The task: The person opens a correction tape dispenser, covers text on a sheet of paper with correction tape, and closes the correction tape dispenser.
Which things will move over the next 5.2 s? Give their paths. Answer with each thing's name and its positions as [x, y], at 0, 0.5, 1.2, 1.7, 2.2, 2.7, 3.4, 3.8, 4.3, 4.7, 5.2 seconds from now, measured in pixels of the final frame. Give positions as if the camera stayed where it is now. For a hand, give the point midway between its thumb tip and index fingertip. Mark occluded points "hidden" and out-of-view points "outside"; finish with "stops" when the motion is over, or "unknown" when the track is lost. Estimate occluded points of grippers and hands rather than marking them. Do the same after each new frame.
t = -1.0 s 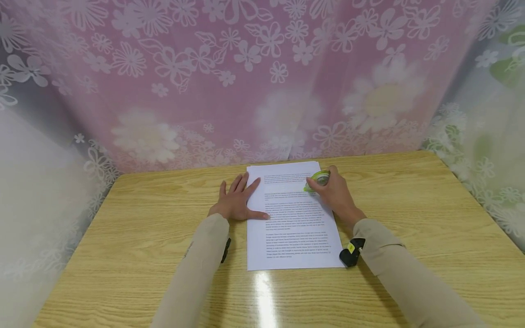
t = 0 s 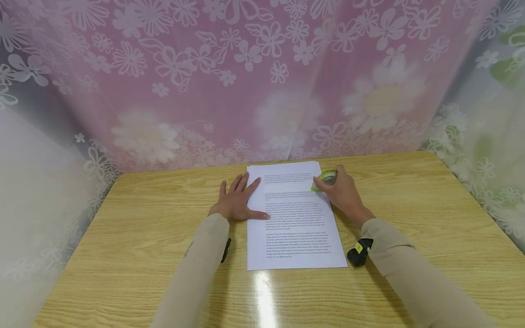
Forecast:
green correction tape dispenser: [326, 179] [331, 179] [340, 179] [341, 178] [331, 176] [302, 176] [281, 184] [280, 184] [277, 183] [278, 183] [282, 183]
right hand: [327, 176] [331, 176] [342, 174] [343, 173] [334, 171] [304, 171] [280, 181] [279, 181] [278, 181] [280, 181] [283, 182]

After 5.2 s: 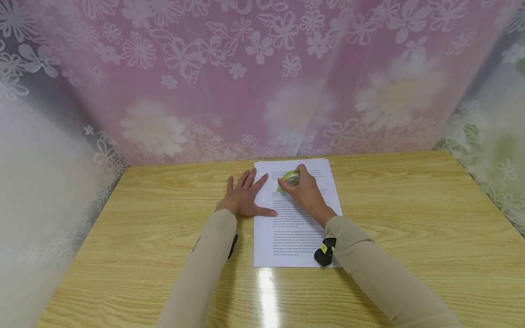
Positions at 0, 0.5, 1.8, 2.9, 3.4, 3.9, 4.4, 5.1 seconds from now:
green correction tape dispenser: [290, 180] [291, 180] [303, 176] [301, 173] [299, 176] [299, 178] [301, 182] [301, 184]
right hand: [291, 179] [293, 180] [311, 166] [313, 165] [311, 169] [311, 173] [313, 176] [310, 181]

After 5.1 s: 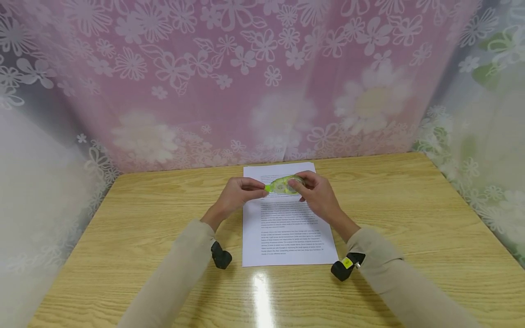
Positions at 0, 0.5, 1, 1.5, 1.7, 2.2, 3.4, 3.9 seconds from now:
green correction tape dispenser: [285, 185] [281, 185] [275, 183] [275, 181] [273, 179] [255, 177] [228, 191] [229, 196]
left hand: [273, 191] [269, 182] [278, 184] [279, 181] [277, 180] [257, 172] [234, 193] [235, 196]
right hand: [294, 182] [292, 183] [286, 182] [283, 183] [281, 183] [294, 170] [328, 174] unknown

